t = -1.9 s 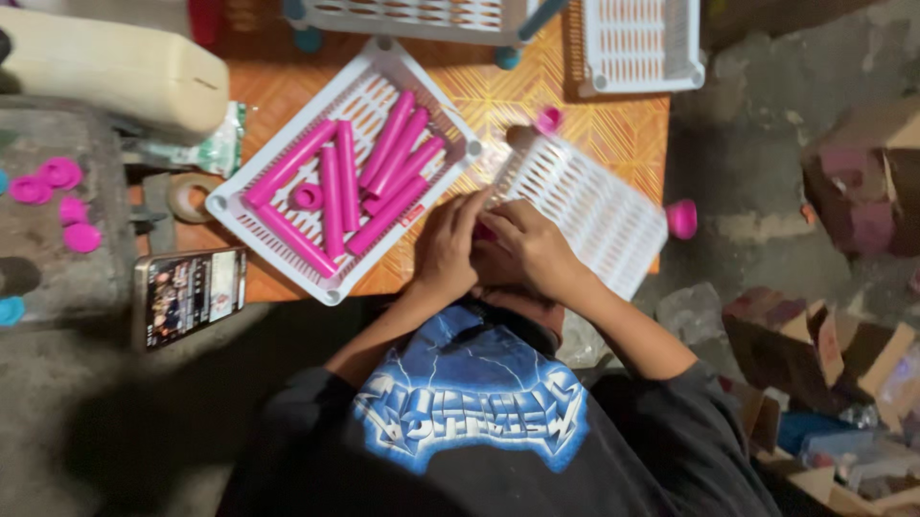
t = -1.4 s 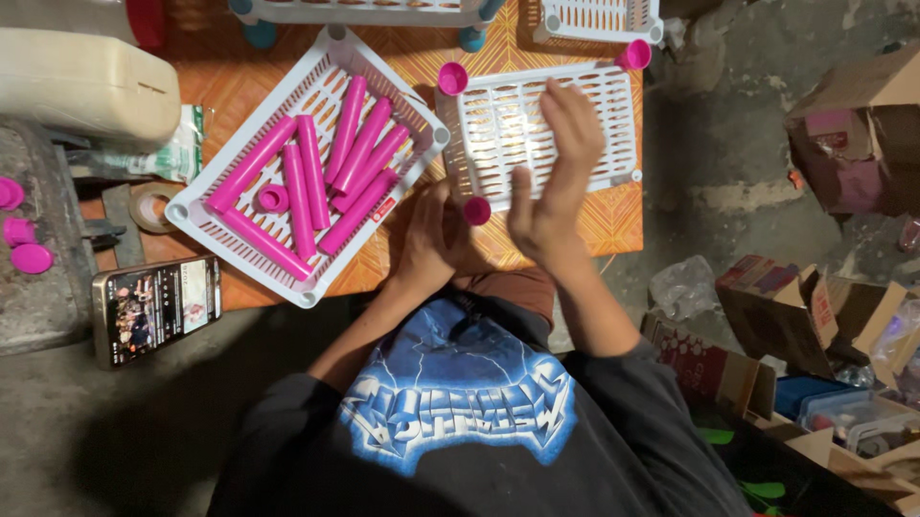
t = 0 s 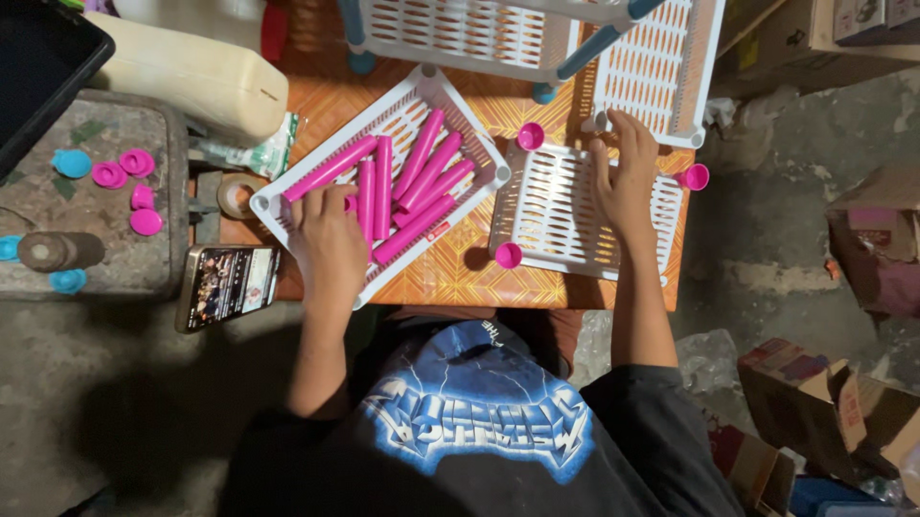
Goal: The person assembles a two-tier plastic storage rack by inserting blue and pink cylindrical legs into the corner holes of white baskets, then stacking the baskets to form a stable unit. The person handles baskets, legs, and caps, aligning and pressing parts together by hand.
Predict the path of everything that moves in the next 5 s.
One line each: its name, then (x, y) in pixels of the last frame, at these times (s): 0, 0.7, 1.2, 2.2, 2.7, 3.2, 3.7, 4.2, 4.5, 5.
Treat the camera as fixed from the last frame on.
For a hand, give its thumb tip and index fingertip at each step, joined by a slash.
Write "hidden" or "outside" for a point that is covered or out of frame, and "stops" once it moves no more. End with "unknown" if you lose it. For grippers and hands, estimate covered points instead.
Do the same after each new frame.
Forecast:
white slotted basket with pink feet: (589, 211) (589, 211) (612, 234) (602, 247) (612, 243) (644, 253) (726, 271) (629, 249) (599, 276) (599, 276)
pink foot cap: (348, 204) (544, 241) (712, 319) (684, 327) (668, 313) (718, 340) (628, 338) hidden hidden hidden
pink foot cap: (507, 256) (507, 256) hidden hidden hidden (496, 272) hidden hidden hidden hidden
left hand: (350, 213)/(353, 192) (522, 249)/(525, 224) (571, 293)/(590, 264) (535, 280)/(558, 261) (539, 277)/(557, 262) (550, 289)/(569, 263) (475, 252)/(482, 220) (427, 257)/(433, 222) (417, 250)/(430, 222) (426, 235)/(429, 203)
right hand: (597, 143)/(612, 113) (528, 256)/(532, 216) (682, 322)/(705, 302) (653, 324)/(672, 311) (694, 273)/(670, 270) (717, 275)/(695, 262) (654, 282)/(653, 293) (495, 238)/(517, 245) (563, 257)/(569, 255) (542, 294)/(541, 286)

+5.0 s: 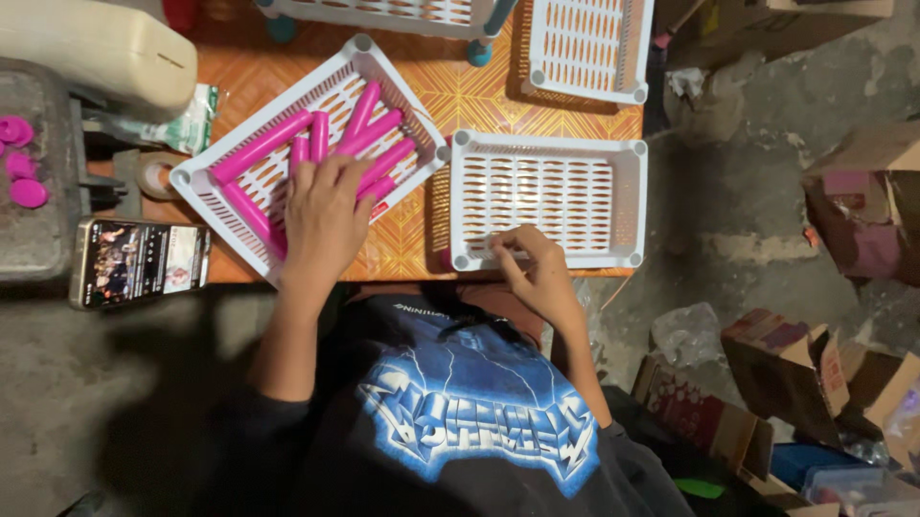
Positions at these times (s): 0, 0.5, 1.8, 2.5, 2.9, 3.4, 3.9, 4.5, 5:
white slotted basket: (589, 43) (580, 38) (620, 185) (679, 211) (675, 209) (680, 206) (678, 202) (668, 200) (560, 185)
pink tube leg: (369, 135) (377, 136) (436, 124) (450, 125) (457, 128) hidden hidden (482, 95) (484, 86)
left hand: (371, 198)/(369, 162) (373, 158)/(366, 124) (424, 139)/(455, 120) (449, 135)/(445, 118) (454, 127)/(450, 110) (465, 99)/(473, 104) (473, 123)/(513, 93) (483, 114)/(498, 61) (394, 205)/(420, 137)
right hand: (499, 250)/(497, 243) (578, 99)/(586, 83) (705, 261)/(689, 235) (753, 304)/(733, 272) (751, 301)/(732, 269) (751, 299)/(732, 266) (744, 295)/(722, 260) (734, 292)/(713, 260) (674, 237)/(649, 212)

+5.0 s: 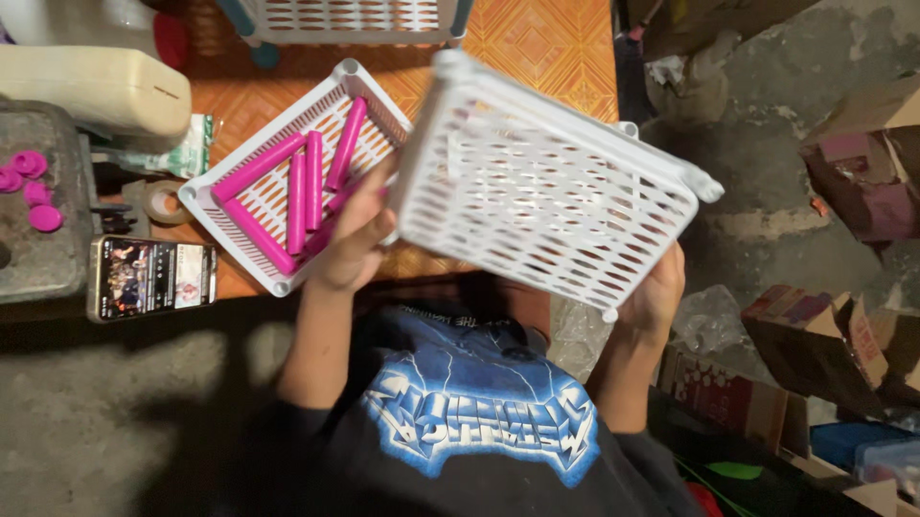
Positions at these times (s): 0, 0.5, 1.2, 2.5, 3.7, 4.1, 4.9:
white slotted basket: (546, 187) (147, 157) (178, 144) (259, 182) (130, 216) (116, 221) (247, 186)
pink tube leg: (454, 86) (449, 61) stops
pink tube leg: hidden (344, 188) (440, 180) (661, 143) (649, 119) stops
pink tube leg: (346, 144) (346, 144) (346, 144) hidden (336, 145) (341, 139) (520, 158)
pink tube leg: (313, 180) (313, 180) (313, 180) (313, 180) (313, 180) (293, 197) (476, 147)
left hand: (386, 220)/(407, 156) (65, 315)/(80, 271) (178, 298)/(183, 244) (208, 300)/(210, 243) (198, 334)/(112, 382) (141, 389)/(118, 323) (243, 317)/(236, 283)
right hand: (663, 224)/(636, 203) (371, 163)/(359, 153) (438, 200)/(434, 186) (665, 104)/(660, 139) (356, 165)/(323, 148) (326, 189)/(295, 177) (490, 184)/(485, 147)

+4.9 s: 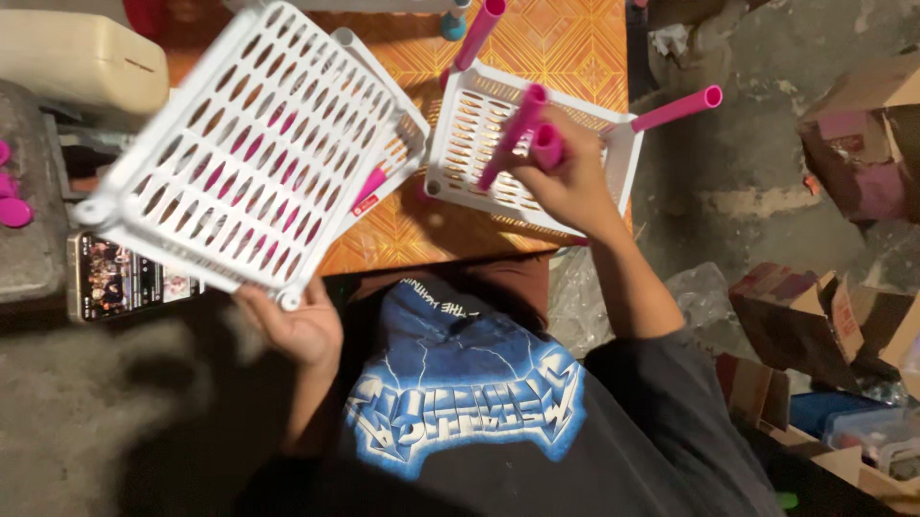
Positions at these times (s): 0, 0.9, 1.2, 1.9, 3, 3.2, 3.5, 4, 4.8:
white slotted basket: (247, 155) (252, 136) stops
pink tube leg: (546, 146) (578, 209) (521, 246) (650, 248) (627, 253) (625, 252) (630, 255) (632, 277) (629, 227)
pink tube leg: (512, 136) (538, 194) (505, 226) (411, 193) (388, 168) (394, 169) (417, 182) (420, 193) (426, 156)
left hand: (240, 295)/(233, 257) (403, 266)/(403, 233) (529, 231)/(536, 203) (377, 203)/(410, 183) (372, 164)/(400, 174) (386, 160)/(409, 174) (427, 179)/(425, 191) (428, 201)/(430, 194) (442, 191)/(393, 136)
right hand: (510, 171)/(508, 131) (533, 203)/(538, 181) (484, 249)/(492, 224) (723, 258)/(654, 250) (672, 259)/(624, 248) (669, 258)/(622, 249) (674, 261)/(625, 252) (675, 297)/(631, 270) (658, 217)/(660, 200)

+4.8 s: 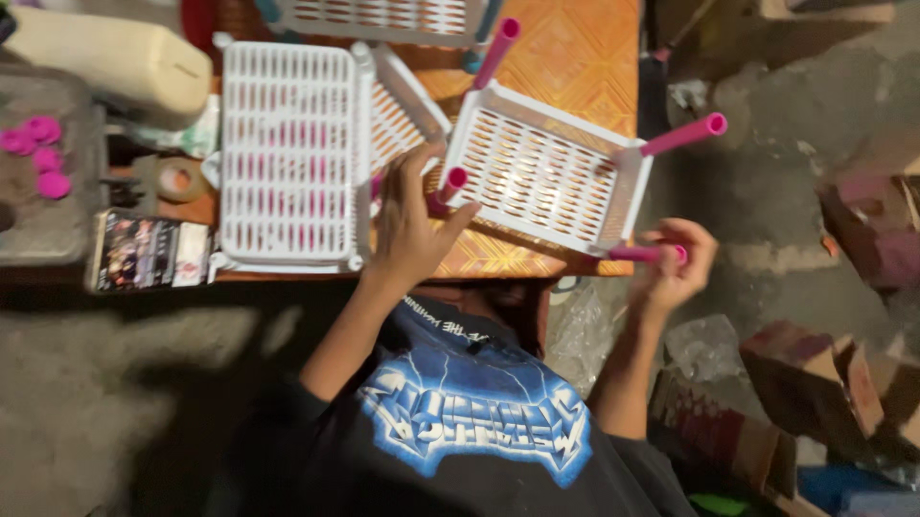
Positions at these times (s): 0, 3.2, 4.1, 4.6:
white slotted basket: (292, 155) (659, 69) (622, 96) (606, 125)
pink tube leg: (647, 254) (673, 253) stops
left hand: (474, 206)/(434, 154) outside outside (529, 8)/(538, 19)
right hand: (674, 242)/(677, 227) (793, 90)/(811, 80) (767, 91)/(754, 82) (756, 118)/(756, 90)

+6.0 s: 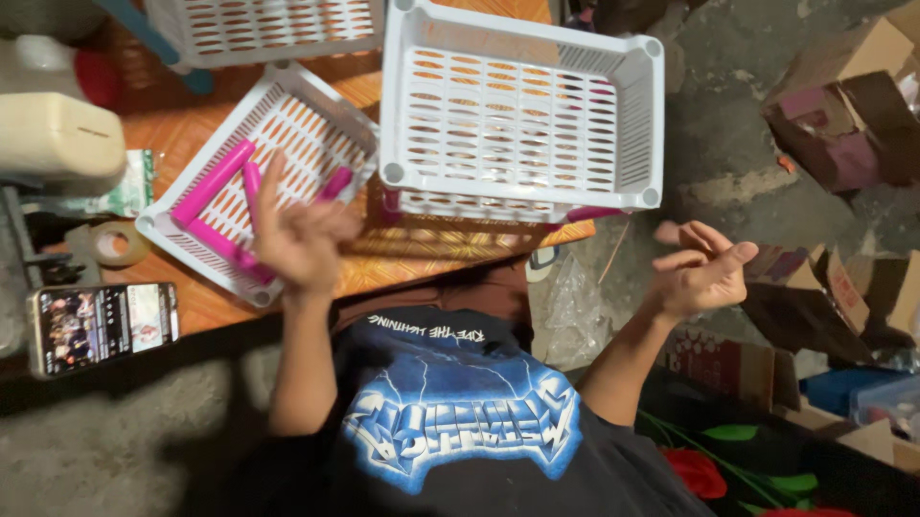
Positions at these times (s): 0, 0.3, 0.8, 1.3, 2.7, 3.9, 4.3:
white slotted basket: (520, 112) (520, 112) (518, 106) (526, 102) (513, 117) (494, 125) (494, 125)
pink tube leg: (332, 187) (332, 187) (332, 187) (332, 187) (332, 187) (306, 201) (289, 204)
left hand: (303, 206)/(284, 165) (254, 190)/(311, 214) (520, 104)/(526, 19) (521, 128)/(525, 55) (533, 44)/outside (287, 222)/(274, 202) (288, 226)/(261, 194)
right hand: (743, 244)/(695, 221) (730, 225)/(687, 248) (657, 130)/(677, 95) (647, 140)/(674, 86) outside (511, 242)/(506, 241) (421, 286)/(409, 263)

